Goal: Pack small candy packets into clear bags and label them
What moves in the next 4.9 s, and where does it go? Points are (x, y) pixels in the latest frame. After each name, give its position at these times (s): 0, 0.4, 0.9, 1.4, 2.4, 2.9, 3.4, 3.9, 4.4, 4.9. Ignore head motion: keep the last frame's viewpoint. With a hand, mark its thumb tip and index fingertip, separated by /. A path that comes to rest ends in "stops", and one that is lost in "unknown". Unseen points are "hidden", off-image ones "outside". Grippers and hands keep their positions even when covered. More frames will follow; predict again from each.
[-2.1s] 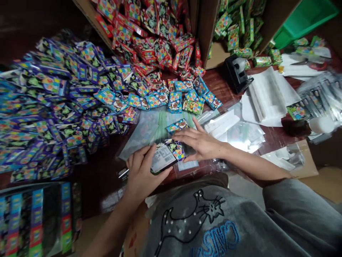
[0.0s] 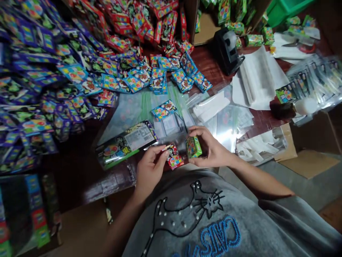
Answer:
clear printed candy bag: (127, 144) (127, 144) (127, 144) (133, 146) (137, 156) (145, 170) (147, 168) (164, 160) (176, 148) (175, 149)
red candy packet: (174, 156) (174, 159) (177, 159) (172, 145) (170, 139) (167, 160) hidden hidden hidden hidden
green candy packet: (193, 146) (190, 148) (188, 157) (187, 141) (184, 134) (173, 159) (171, 157) (174, 128) (166, 119) hidden
left hand: (168, 152)/(166, 149) (171, 163)/(165, 149) (179, 167)/(172, 145) (143, 153)/(134, 130) (149, 164)/(138, 141) (159, 173)/(153, 152) (161, 171)/(151, 150) (171, 152)/(154, 128) (172, 132)/(167, 125) (170, 142)/(151, 131)
right hand: (187, 161)/(187, 136) (190, 164)/(185, 128) (184, 167)/(174, 143) (182, 158)/(167, 124) (178, 154)/(161, 124) (172, 169)/(156, 151) (176, 166)/(161, 150) (184, 134)/(158, 125) (183, 127)/(152, 119) (179, 132)/(180, 118)

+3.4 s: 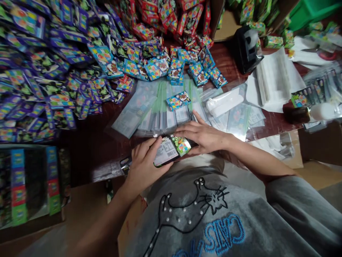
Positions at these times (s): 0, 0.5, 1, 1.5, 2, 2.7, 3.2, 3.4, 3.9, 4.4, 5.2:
clear printed candy bag: (156, 154) (174, 148) (188, 136) (188, 136) (196, 136) (204, 139) (206, 139) (212, 140) (209, 138) (207, 143) (174, 127)
green candy packet: (182, 146) (188, 116) (185, 105) hidden hidden hidden hidden hidden hidden hidden hidden
left hand: (168, 159)/(162, 137) (181, 141)/(167, 116) (187, 120)/(181, 114) (182, 130)/(166, 117) (181, 121)/(182, 120) (195, 126)/(192, 124) (203, 125)/(199, 124) (212, 122)/(210, 123) (209, 119)/(208, 119) (203, 125)/(201, 124) (157, 143)/(142, 136)
right hand: (185, 155)/(172, 137) (196, 125)/(174, 111) (199, 115)/(172, 103) (194, 120)/(196, 108) (201, 123)/(195, 117) (208, 122)/(206, 121) (216, 115)/(209, 112) (211, 102)/(203, 97) (223, 96)/(219, 97) (209, 124)/(201, 102) (197, 118)/(206, 87)

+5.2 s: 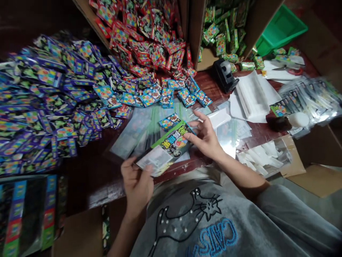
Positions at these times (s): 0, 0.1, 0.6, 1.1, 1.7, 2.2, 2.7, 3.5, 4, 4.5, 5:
clear printed candy bag: (165, 148) (176, 160) (173, 166) (170, 165) (174, 165) (176, 164) (176, 163) (174, 166) (178, 168) (156, 178) (99, 195)
left hand: (150, 165)/(137, 159) (166, 167)/(156, 165) (169, 164)/(155, 152) (167, 165)/(148, 156) (168, 162)/(156, 153) unknown
right hand: (184, 138)/(190, 112) (178, 142)/(181, 114) (181, 150)/(183, 131) (175, 151)/(178, 124) (177, 149)/(172, 123) (178, 148)/(187, 115) (180, 146)/(182, 118) (173, 145)/(176, 119) (176, 154)/(175, 151) (144, 168)/(141, 166) (74, 168)/(68, 152)

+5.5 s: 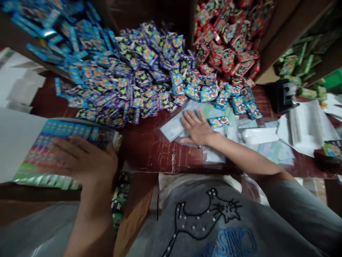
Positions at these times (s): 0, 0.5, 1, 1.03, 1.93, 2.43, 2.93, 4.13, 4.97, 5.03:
clear printed candy bag: (176, 126) (189, 129) (194, 155) (195, 155) (191, 137) (182, 142) (178, 152) stops
blue candy packet: (219, 122) (219, 122) (219, 122) (219, 122) (219, 122) (219, 122) (213, 123) (216, 120) (199, 131) (202, 127)
purple candy packet: hidden hidden hidden hidden hidden hidden hidden (178, 117) (208, 127) (209, 126)
left hand: (120, 140)/(80, 129) (174, 135)/(173, 120) (195, 154)/(192, 149) (197, 155)/(193, 150) (197, 142)/(194, 140) (179, 146)/(178, 150) (162, 103)/(142, 102) (194, 127)/(176, 96) (209, 133)/(209, 112) (216, 124)/(217, 105)
right hand: (180, 140)/(180, 118) (194, 134)/(190, 114) (195, 147)/(193, 131) (195, 148)/(195, 133) (214, 133)/(209, 128) (188, 140)/(189, 144) (206, 124)/(223, 107) (217, 136)/(220, 100) (243, 78)/(245, 65) (259, 65)/(259, 56)

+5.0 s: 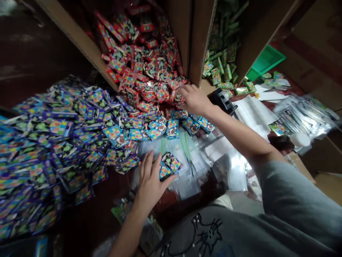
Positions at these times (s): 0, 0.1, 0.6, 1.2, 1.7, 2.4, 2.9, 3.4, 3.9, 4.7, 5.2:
clear printed candy bag: (138, 225) (138, 225) (138, 225) (138, 225) (138, 225) (131, 225) (129, 236) (144, 227) (150, 231) (156, 226) (158, 225)
blue candy packet: (165, 171) (164, 167) (159, 170) (159, 170) (165, 172) (157, 172) (156, 189) (167, 204) (170, 212) hidden hidden
purple candy packet: (172, 162) (172, 162) (171, 162) (171, 162) (172, 164) (169, 163) (168, 183) (175, 198) (182, 206) (174, 201) hidden
red candy packet: hidden hidden hidden (185, 152) (182, 156) (180, 158) hidden hidden hidden hidden (189, 191)
green candy packet: hidden hidden (218, 75) (202, 130) (184, 146) (188, 155) stops
left hand: (172, 172)/(162, 153) (174, 162)/(165, 144) (182, 96)/(180, 93) (183, 145)/(189, 141) (177, 172)/(172, 155) (134, 234)/(148, 209) (145, 237)/(125, 216) (158, 231)/(147, 206) (161, 236)/(150, 210) (165, 228)/(151, 210) (167, 226)/(158, 205)
right hand: (181, 105)/(178, 94) (189, 91)/(185, 83) (216, 76)/(223, 73) (199, 132)/(197, 122) (196, 158)/(180, 141) (182, 178)/(169, 146) (165, 199)/(151, 182) (179, 217)/(161, 191) (192, 217)/(170, 199) (184, 222)/(167, 198) (194, 203)/(177, 189)

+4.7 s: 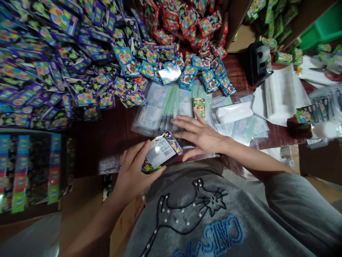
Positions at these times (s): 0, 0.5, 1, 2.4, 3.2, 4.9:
clear printed candy bag: (154, 154) (156, 156) (173, 142) (184, 141) (185, 138) (186, 141)
red candy packet: hidden (191, 139) (190, 130) (199, 118) hidden hidden
green candy packet: (199, 108) (199, 108) (199, 108) hidden (205, 99) hidden
left hand: (160, 162)/(152, 141) (163, 162)/(159, 141) (177, 148)/(168, 126) (189, 126)/(186, 126) (179, 121)/(174, 116) unknown
right hand: (179, 161)/(168, 138) (192, 150)/(179, 133) (193, 139)/(181, 121) (198, 112)/(190, 114) (202, 113)/(195, 90) (187, 128)/(187, 122)

